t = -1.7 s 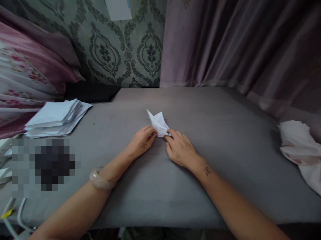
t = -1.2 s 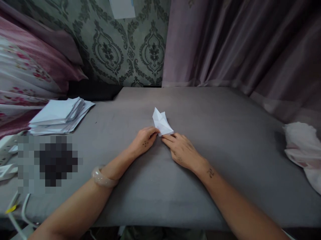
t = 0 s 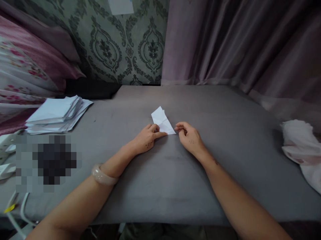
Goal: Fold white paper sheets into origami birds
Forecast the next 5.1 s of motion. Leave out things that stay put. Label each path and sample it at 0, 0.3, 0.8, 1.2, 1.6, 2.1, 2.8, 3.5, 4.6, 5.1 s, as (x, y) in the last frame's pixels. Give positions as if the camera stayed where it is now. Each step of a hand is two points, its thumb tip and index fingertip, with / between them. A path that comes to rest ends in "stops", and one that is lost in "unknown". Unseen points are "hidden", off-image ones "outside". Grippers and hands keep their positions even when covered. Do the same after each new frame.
white folded origami paper: (162, 122) (161, 121) (162, 122) (162, 122) (161, 114) (161, 126) (160, 126) (165, 125) stops
left hand: (154, 136)/(168, 135) (155, 137)/(168, 135) (154, 136)/(163, 137) (155, 137)/(163, 137) (154, 128)/(155, 115) (158, 137)/(158, 140) (159, 138)/(158, 131) (160, 133)/(162, 133) (166, 145)/(171, 137) (164, 142)/(168, 139)
right hand: (182, 132)/(175, 126) (176, 139)/(166, 132) (182, 138)/(173, 133) (173, 131)/(171, 125) (172, 129)/(167, 127) (173, 138)/(172, 140) (174, 137)/(168, 139) (176, 140)/(170, 131) (184, 131)/(181, 127) (174, 140)/(167, 139)

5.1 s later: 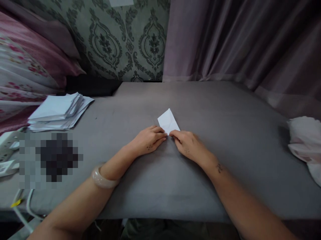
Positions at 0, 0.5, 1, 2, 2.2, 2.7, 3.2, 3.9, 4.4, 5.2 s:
white folded origami paper: (169, 123) (169, 124) (164, 122) (160, 123) (160, 123) (159, 121) (159, 122) (160, 122) (161, 122) (164, 123)
left hand: (166, 139)/(169, 136) (164, 139)/(167, 138) (162, 131)/(160, 126) (165, 136)/(161, 138) (163, 134)/(162, 134) (164, 134)/(162, 131) (154, 135)/(158, 133) (157, 130)/(151, 123) (157, 132)/(157, 130) (155, 133)/(161, 116)
right hand: (176, 137)/(169, 137) (183, 130)/(180, 127) (179, 129)/(173, 123) (176, 134)/(173, 131) (177, 133)/(173, 131) (174, 137)/(167, 139) (175, 139)/(166, 138) (175, 140)/(165, 137) (174, 140)/(163, 135) (176, 138)/(169, 137)

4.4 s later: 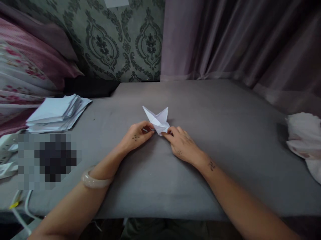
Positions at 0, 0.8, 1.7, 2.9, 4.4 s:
left hand: (154, 132)/(154, 129) (153, 133)/(158, 116) (158, 134)/(156, 136) (160, 133)/(162, 133) (165, 137)/(176, 133)
right hand: (172, 139)/(161, 134) (173, 137)/(166, 137) (170, 139)/(163, 136) (172, 142)/(163, 140) (182, 119)/(177, 118)

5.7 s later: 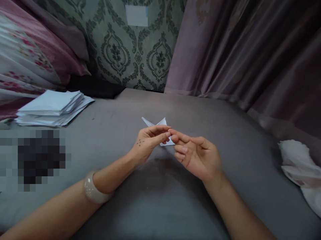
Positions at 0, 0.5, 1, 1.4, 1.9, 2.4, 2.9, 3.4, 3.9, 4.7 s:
left hand: (171, 135)/(171, 130) (168, 135)/(168, 131) (169, 135)/(169, 131) (167, 134)/(166, 130) (164, 137)/(164, 130) (164, 134)/(165, 129) (164, 135)/(164, 129) (164, 135)/(165, 129) (162, 136)/(166, 128) (165, 143)/(163, 139)
right hand: (190, 139)/(175, 131) (179, 148)/(166, 133) (190, 140)/(171, 132) (183, 145)/(167, 133) (180, 145)/(164, 132) (181, 145)/(165, 132) (182, 146)/(166, 133) (184, 145)/(167, 132) (191, 139)/(172, 129) (193, 137)/(173, 130)

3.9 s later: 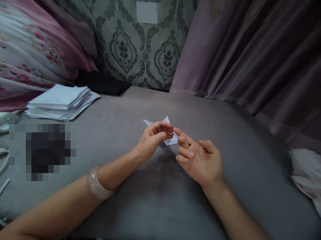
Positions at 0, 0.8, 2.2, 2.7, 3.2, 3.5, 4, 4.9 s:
white folded origami paper: (165, 130) (166, 131) (173, 133) (190, 131) (186, 139) (179, 123) (175, 132) (180, 132)
left hand: (169, 136)/(172, 128) (170, 143)/(168, 140) (179, 152)/(182, 148) (166, 132)/(165, 122) (174, 141)/(182, 134) (168, 129)/(169, 126) (166, 129)/(163, 132) (170, 131)/(173, 129)
right hand: (198, 141)/(179, 130) (201, 140)/(180, 131) (179, 137)/(178, 135) (192, 136)/(193, 132) (184, 140)/(183, 137) (200, 130)/(188, 137) (189, 134)/(190, 128) (188, 136)/(187, 131)

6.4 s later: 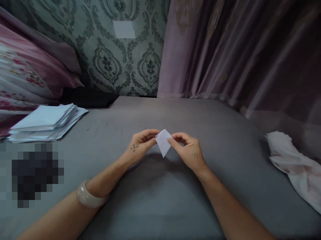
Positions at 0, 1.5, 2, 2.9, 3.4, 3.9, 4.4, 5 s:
white folded origami paper: (164, 142) (165, 136) (162, 139) (157, 149) (158, 146) (165, 138) (162, 145) (162, 148)
left hand: (161, 138)/(162, 134) (160, 134)/(162, 142) (164, 141)/(164, 138) (163, 137)/(160, 143) (158, 131)/(160, 142) (164, 142)/(162, 145) (156, 141)/(161, 138) (154, 148)/(160, 144)
right hand: (169, 139)/(170, 139) (167, 140)/(165, 139) (166, 144)/(162, 143) (160, 146)/(157, 153) (163, 145)/(159, 149) (170, 136)/(166, 143) (170, 144)/(160, 141) (171, 149)/(163, 143)

